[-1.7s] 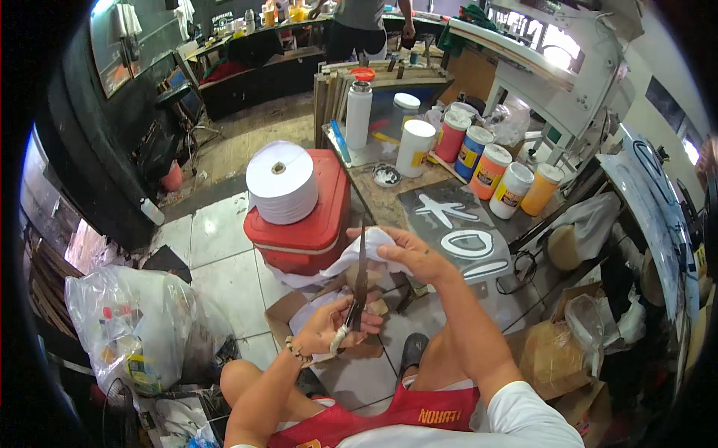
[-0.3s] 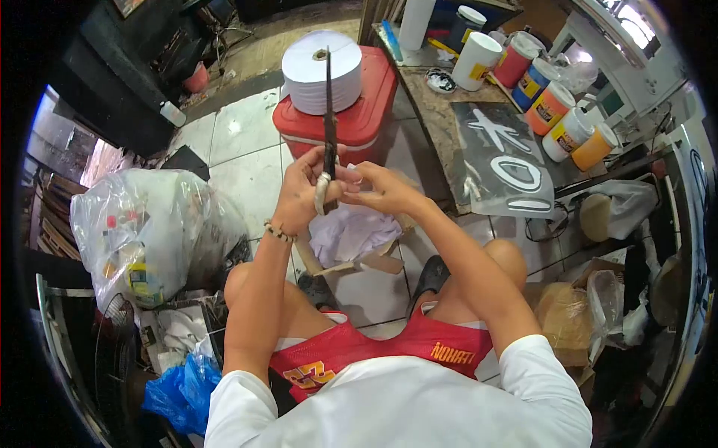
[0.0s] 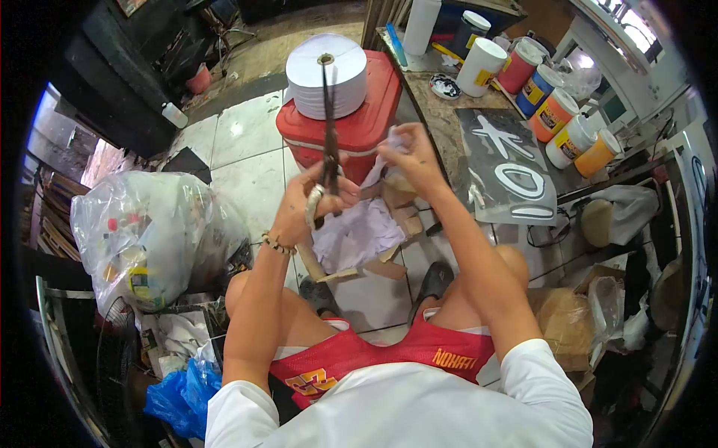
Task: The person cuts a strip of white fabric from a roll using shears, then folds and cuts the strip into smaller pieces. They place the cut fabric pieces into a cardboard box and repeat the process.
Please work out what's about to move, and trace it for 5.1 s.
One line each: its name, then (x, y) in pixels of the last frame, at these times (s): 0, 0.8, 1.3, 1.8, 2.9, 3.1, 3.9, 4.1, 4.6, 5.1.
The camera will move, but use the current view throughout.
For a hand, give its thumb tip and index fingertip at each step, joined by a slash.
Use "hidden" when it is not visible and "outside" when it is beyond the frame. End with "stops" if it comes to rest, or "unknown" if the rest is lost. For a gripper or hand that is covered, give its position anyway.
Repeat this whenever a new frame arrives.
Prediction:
large metal shears: (329, 155) (394, 193) (404, 207) (412, 199) (366, 169) (328, 148) (408, 211) (395, 202) (403, 203) (408, 204)
white fabric strip: (381, 160) (409, 132) (408, 155) (406, 153) (390, 179) (357, 196) (391, 162) (393, 152) (402, 153) (404, 157)
left hand: (345, 196)/(343, 158) (400, 237)/(406, 193) (403, 252)/(414, 208) (406, 256)/(420, 212) (377, 213)/(380, 170) (352, 190)/(347, 151) (404, 251)/(418, 214) (399, 241)/(411, 197) (404, 251)/(413, 204) (407, 259)/(421, 209)
right hand: (379, 149)/(390, 133) (471, 152)/(467, 118) (457, 149)/(442, 143) (453, 145)/(432, 136) (392, 183)/(380, 166) (354, 206)/(353, 183) (469, 140)/(469, 119) (473, 157)/(465, 128) (449, 155)/(441, 154) (444, 158)/(416, 144)

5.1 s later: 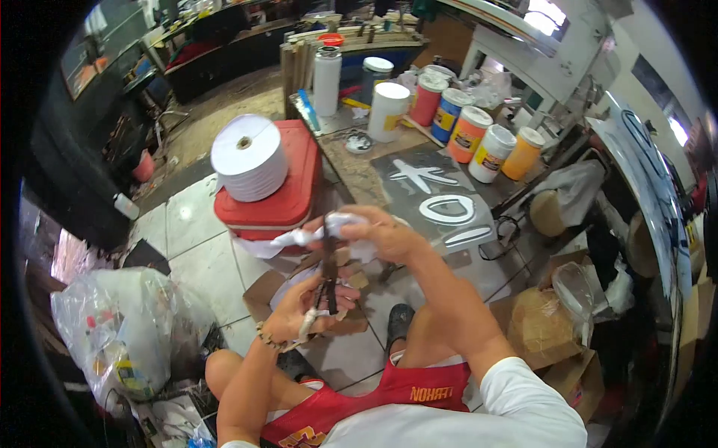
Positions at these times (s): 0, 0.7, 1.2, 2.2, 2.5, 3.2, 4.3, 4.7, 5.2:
large metal shears: (328, 272) (314, 262) (242, 234) (315, 269) (322, 276) (320, 271) (322, 268) (290, 251) (224, 236)
white fabric strip: (309, 235) (320, 229) (282, 265) (296, 224) (286, 231) (280, 240) (279, 237) (276, 251) (278, 268)
left hand: (337, 320)/(343, 272) (327, 301)/(324, 267) (270, 273)/(262, 235) (325, 306)/(330, 263) (330, 311)/(334, 269) (328, 317)/(332, 264) (328, 315)/(336, 270) (310, 290)/(306, 253) (252, 261)/(236, 230)
right hand: (342, 226)/(318, 219) (324, 236)/(310, 232) (287, 272)/(292, 256) (363, 206)/(361, 186) (350, 235)/(351, 225) (338, 235)/(342, 242) (334, 231)/(313, 221) (325, 242)/(310, 233) (294, 280)/(298, 264)

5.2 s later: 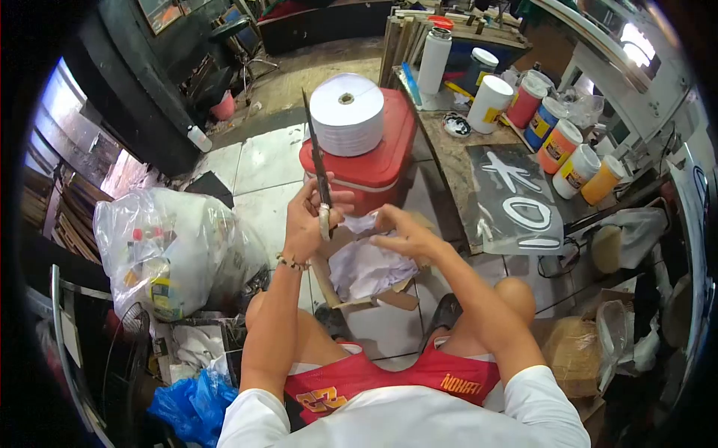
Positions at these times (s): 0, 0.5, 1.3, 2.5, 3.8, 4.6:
large metal shears: (321, 177) (307, 185) (259, 70) outside (477, 191) (364, 175)
white fabric strip: (361, 223) (365, 220) (344, 160) (422, 112) (349, 205) (377, 202)
left hand: (346, 207)/(333, 175) (334, 198)/(316, 190) (267, 64)/(267, 65) (407, 8)/outside (435, 261)/(451, 190) (354, 212)/(351, 182)
right hand: (374, 239)/(382, 224) (421, 237)/(424, 209) (421, 253)/(414, 231) (434, 228)/(425, 226) (402, 255)/(400, 232) (408, 232)/(418, 224)

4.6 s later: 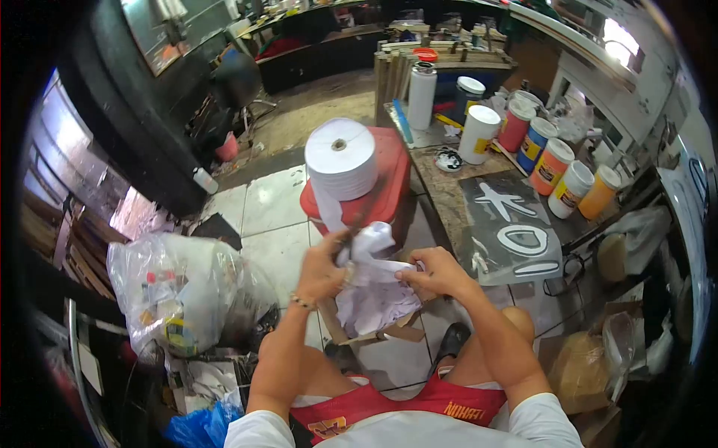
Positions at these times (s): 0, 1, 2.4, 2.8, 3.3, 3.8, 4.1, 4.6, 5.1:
large metal shears: (357, 224) (348, 249) (361, 246) (352, 257) (366, 237) (362, 238) (369, 243) (386, 248) (397, 239)
white fabric strip: (370, 249) (367, 169) (373, 177) (378, 187) (381, 186) (384, 189) (384, 184) (391, 180) (384, 190)
left hand: (349, 260)/(345, 231) (360, 260)/(346, 241) (370, 285)/(361, 242) (348, 293)/(349, 260) (359, 264)/(368, 237) (349, 263)/(362, 236) (356, 270)/(369, 241) (377, 279)/(388, 254) (386, 282)/(401, 248)
right hand: (400, 275)/(411, 266) (409, 227)/(408, 218) (420, 212)/(413, 213) (419, 212)/(420, 212) (415, 225)/(414, 225) (420, 235)/(421, 229) (410, 219)/(410, 214) (424, 211)/(417, 199) (420, 212)/(423, 215)

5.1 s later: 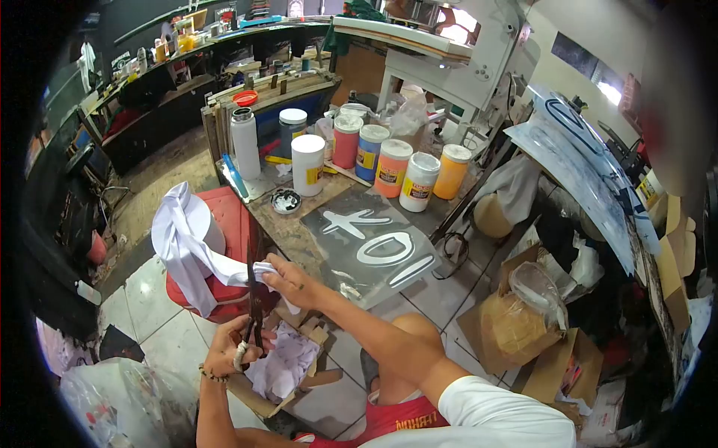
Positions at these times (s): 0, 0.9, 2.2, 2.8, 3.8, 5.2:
large metal shears: (254, 308) (227, 297) (172, 238) (209, 317) (255, 322) (260, 312)
white fabric strip: (221, 267) (212, 271) (212, 278) (235, 261) (231, 267) (219, 262)
left hand: (262, 354)/(262, 314) (248, 330)/(235, 302) (192, 258)/(172, 252) (223, 339)/(212, 308) (265, 354)/(256, 317) (272, 353)/(264, 317)
right hand: (261, 275)/(267, 275) (261, 313)/(257, 304) (248, 339)/(251, 324) (278, 264)/(276, 247) (280, 280)/(277, 271) (271, 291)/(264, 293)

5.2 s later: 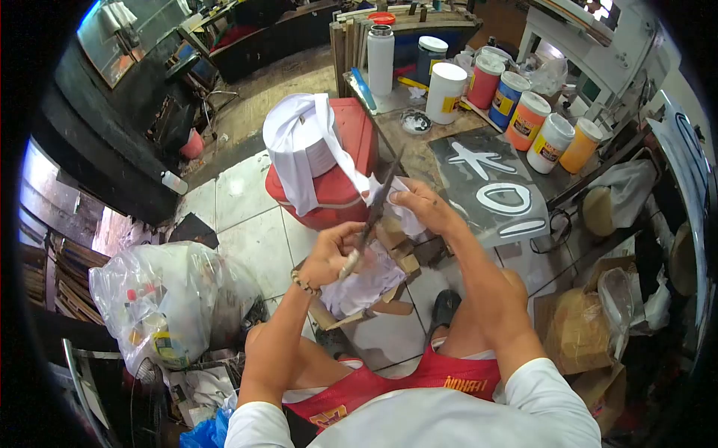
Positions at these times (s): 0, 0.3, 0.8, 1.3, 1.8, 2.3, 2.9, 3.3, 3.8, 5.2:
large metal shears: (371, 218) (310, 190) (335, 247) (364, 218) (369, 232) (376, 230) (371, 225) (366, 230) (306, 198) (372, 225)
white fabric strip: (342, 157) (350, 179) (348, 163) (360, 168) (363, 163) (353, 160) (354, 156) (347, 163) (346, 182) (353, 167)
left hand: (369, 263)/(373, 225) (330, 233)/(323, 188) (329, 263)/(345, 244) (364, 250)/(373, 213) (366, 271)/(376, 230) (372, 279)/(386, 230) (369, 268)/(375, 230) (365, 273)/(373, 222) (325, 235)/(318, 202) (367, 269)/(376, 232)
right hand: (391, 199)/(381, 200) (364, 242)/(356, 225) (397, 170)/(414, 162) (420, 197)/(422, 167) (404, 196)/(400, 197) (400, 197)/(382, 181) (395, 194)/(380, 185) (386, 206)/(370, 193) (351, 255)/(353, 231) (404, 186)/(388, 180)

